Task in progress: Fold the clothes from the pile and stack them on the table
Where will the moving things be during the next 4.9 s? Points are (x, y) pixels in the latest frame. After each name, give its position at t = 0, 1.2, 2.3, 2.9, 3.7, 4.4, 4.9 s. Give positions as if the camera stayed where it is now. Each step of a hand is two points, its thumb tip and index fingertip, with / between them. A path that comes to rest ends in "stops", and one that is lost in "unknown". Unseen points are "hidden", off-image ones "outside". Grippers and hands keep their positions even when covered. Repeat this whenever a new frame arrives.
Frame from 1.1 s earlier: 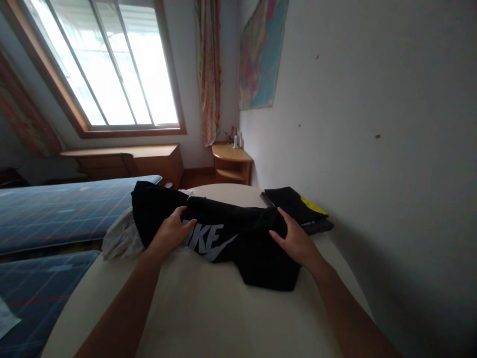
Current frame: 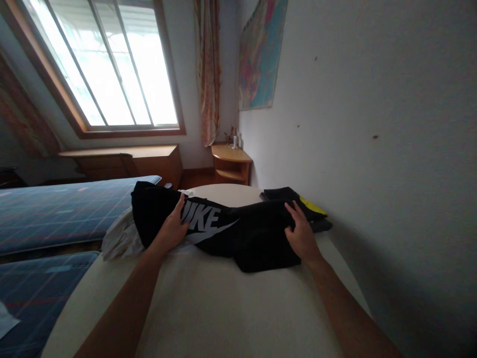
black Nike T-shirt: (237, 233) (235, 236) (231, 239) (231, 240) (230, 241) (237, 270) (239, 284)
left hand: (188, 221)/(181, 193) (189, 210)/(191, 207) (191, 218)/(186, 206) (191, 220)/(184, 207) (188, 223)/(182, 209) (197, 221)/(193, 209) (224, 247)/(228, 233)
right hand: (290, 224)/(288, 202) (263, 237)/(261, 238) (254, 269)/(257, 265) (254, 256)/(249, 245) (255, 270)/(250, 260) (240, 348)/(232, 336) (242, 274)/(239, 265)

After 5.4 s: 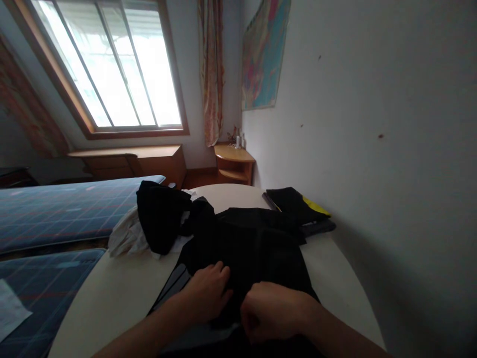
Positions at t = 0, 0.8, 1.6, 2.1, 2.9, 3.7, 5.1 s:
black Nike T-shirt: (240, 283) (240, 290) (235, 286) (227, 278) stops
left hand: (228, 290)/(227, 284) (221, 247)/(217, 246) (196, 206)/(196, 203) (192, 203)/(195, 201) (230, 234)/(224, 220) (229, 238)/(228, 224) (229, 237)/(228, 223)
right hand: (254, 338)/(250, 340) (252, 287)/(251, 282) (252, 212)/(252, 212) (253, 204)/(249, 199) (232, 222)/(232, 213) (264, 216)/(264, 214) (240, 231)/(242, 219)

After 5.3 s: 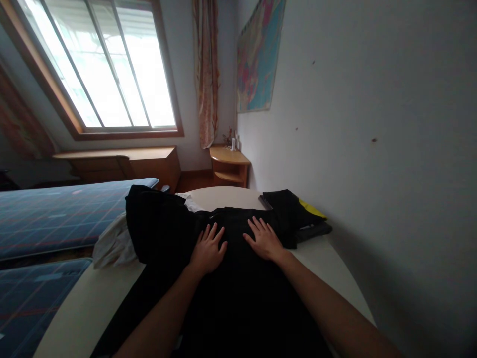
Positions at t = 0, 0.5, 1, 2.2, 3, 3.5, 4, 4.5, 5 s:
left hand: (225, 243)/(223, 228) (225, 244)/(226, 230) (228, 247)/(227, 232) (231, 238)/(230, 225) (235, 237)/(242, 234) (238, 240)/(239, 228) (238, 240)/(237, 227) (238, 240)/(233, 225) (239, 237)/(235, 221)
right hand: (244, 234)/(249, 221) (282, 220)/(284, 209) (283, 221)/(276, 213) (257, 251)/(255, 251) (269, 237)/(274, 246) (251, 248)/(251, 231) (237, 226)/(242, 215) (255, 222)/(259, 220) (266, 239)/(275, 246)

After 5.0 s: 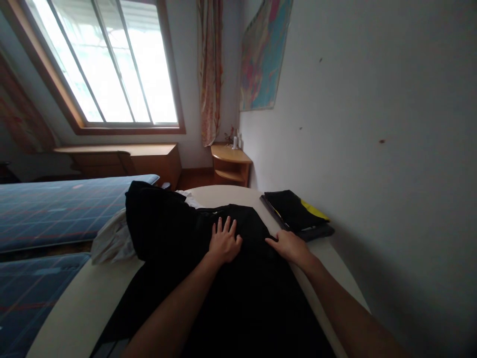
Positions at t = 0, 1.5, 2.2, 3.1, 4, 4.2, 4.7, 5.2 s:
black Nike T-shirt: (225, 284) (232, 273) (229, 277) (224, 280) (215, 282) (215, 282) (216, 282) (233, 272)
left hand: (239, 236)/(235, 221) (203, 206)/(206, 205) (238, 220)/(236, 209) (249, 217)/(248, 211) (228, 224)/(229, 210) (228, 224)/(229, 212) (228, 223)/(229, 215) (244, 217)/(242, 209)
right hand: (267, 240)/(276, 247) (274, 234)/(276, 233) (273, 236)/(269, 227) (263, 248)/(257, 239) (238, 277)/(235, 265) (233, 283)/(228, 274) (231, 266)/(232, 243) (249, 244)/(251, 227)

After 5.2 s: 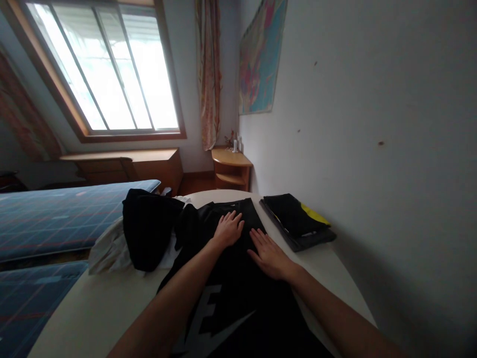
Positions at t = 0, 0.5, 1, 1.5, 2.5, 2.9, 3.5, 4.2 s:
black Nike T-shirt: (231, 280) (230, 284) (229, 289) (228, 290) (239, 287) (241, 291) (233, 289) (239, 289)
left hand: (242, 222)/(241, 214) (244, 229)/(243, 222) (240, 234)/(245, 231) (245, 237)/(245, 229) (251, 245)/(244, 228) (231, 239)/(224, 223) (187, 217)/(188, 212) (176, 217)/(175, 212)
right hand: (247, 251)/(250, 233) (260, 275)/(264, 270) outside/(264, 320) outside (256, 270)/(259, 244) (259, 265)/(262, 245) (243, 248)/(250, 228) unknown

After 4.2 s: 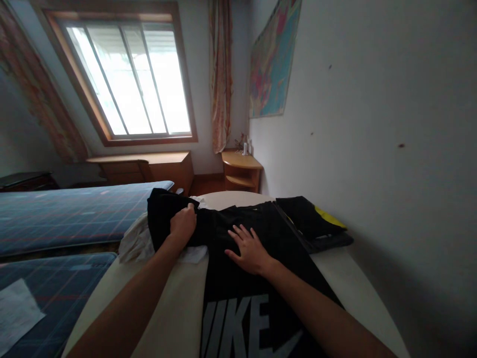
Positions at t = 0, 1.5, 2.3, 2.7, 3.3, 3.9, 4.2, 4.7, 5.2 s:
black Nike T-shirt: (253, 286) (255, 283) (257, 281) (257, 278) (259, 274) (257, 275) (258, 275) (256, 277) (256, 279)
left hand: (194, 215)/(193, 210) (202, 242)/(204, 235) (208, 249)/(217, 243) (210, 249)/(220, 250) (209, 251)/(220, 252) (209, 253)/(218, 252) (208, 251)/(216, 249) (207, 246)/(211, 237) (208, 245)/(208, 244)

